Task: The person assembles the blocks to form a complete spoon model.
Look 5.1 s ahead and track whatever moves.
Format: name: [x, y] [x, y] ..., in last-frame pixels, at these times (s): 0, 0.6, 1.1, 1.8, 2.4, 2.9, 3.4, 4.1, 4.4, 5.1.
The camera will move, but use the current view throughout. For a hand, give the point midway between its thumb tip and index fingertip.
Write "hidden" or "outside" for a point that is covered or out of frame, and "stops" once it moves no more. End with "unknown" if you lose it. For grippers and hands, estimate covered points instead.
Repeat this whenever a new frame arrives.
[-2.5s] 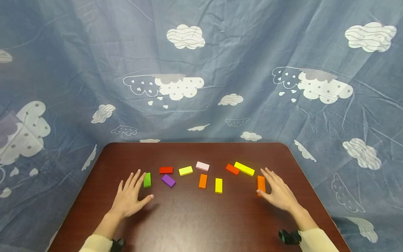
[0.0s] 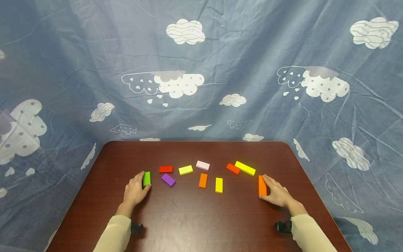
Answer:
long orange block: [262, 185] [262, 178] [260, 178] [241, 176] [224, 183] [210, 190] [205, 196] [202, 199] stops
green block: [147, 178] [150, 176] [150, 176] [149, 170] stops
right hand: [270, 188] [270, 180] [267, 180] [249, 179] [230, 186] [216, 193] [210, 199] [207, 202] stops

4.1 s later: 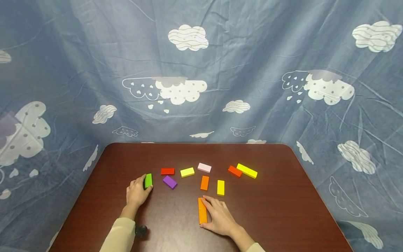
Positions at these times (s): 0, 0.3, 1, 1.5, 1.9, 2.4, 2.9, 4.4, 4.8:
green block: [149, 181] [149, 180] [149, 180] [149, 181] [148, 181] [148, 180] [146, 180] [175, 188] [182, 191]
left hand: [154, 182] [155, 181] [155, 182] [155, 182] [155, 183] [153, 185] [150, 186] [178, 192] [185, 195]

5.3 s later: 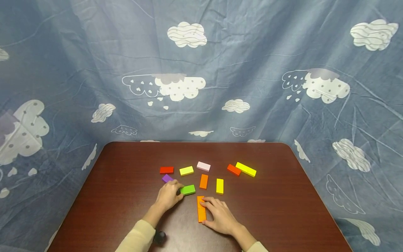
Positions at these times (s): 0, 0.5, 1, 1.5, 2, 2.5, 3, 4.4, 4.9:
green block: [188, 190] [193, 190] [197, 191] [198, 189] stops
left hand: [190, 193] [196, 193] [200, 193] [201, 190] stops
right hand: [208, 215] [208, 215] [208, 215] [206, 212] [206, 212] [206, 210] [206, 209] [215, 199] [227, 188]

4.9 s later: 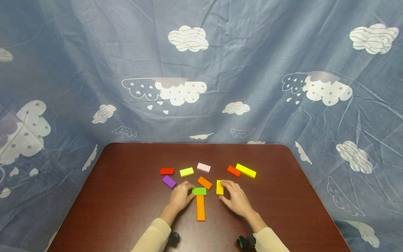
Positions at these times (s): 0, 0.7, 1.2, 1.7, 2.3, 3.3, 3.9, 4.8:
green block: [200, 191] [199, 192] [199, 191] [199, 192] [200, 192] [199, 192] [198, 193] [201, 199]
short yellow block: [220, 187] [220, 187] [220, 188] [220, 188] [221, 189] [216, 198] [210, 214] [207, 241]
left hand: [202, 193] [202, 193] [202, 193] [202, 193] [202, 193] [202, 194] [201, 195] [204, 201]
right hand: [228, 192] [230, 190] [229, 190] [230, 190] [230, 191] [226, 201] [219, 216] [216, 244]

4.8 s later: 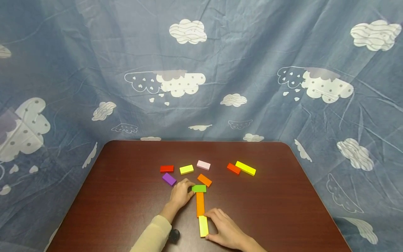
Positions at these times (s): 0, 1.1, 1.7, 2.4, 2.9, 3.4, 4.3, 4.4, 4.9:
left hand: [202, 190] [202, 190] [201, 188] [201, 188] [201, 188] [202, 187] [206, 206] stops
right hand: [212, 229] [209, 232] [207, 230] [205, 230] [205, 230] [206, 230] [216, 215] [216, 214] [217, 207]

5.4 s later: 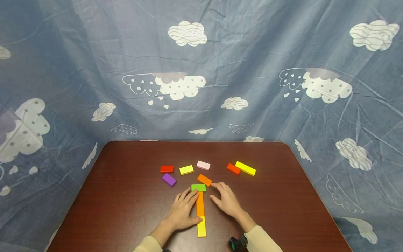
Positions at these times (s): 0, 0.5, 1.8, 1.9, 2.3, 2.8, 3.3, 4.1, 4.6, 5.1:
short orange block: [205, 180] [205, 179] [208, 181] [208, 182] [211, 191] [217, 205] [216, 226] [212, 239] stops
right hand: [218, 193] [217, 183] [219, 186] [219, 187] [222, 196] [229, 211] [228, 233] [223, 243] [219, 245] [216, 247]

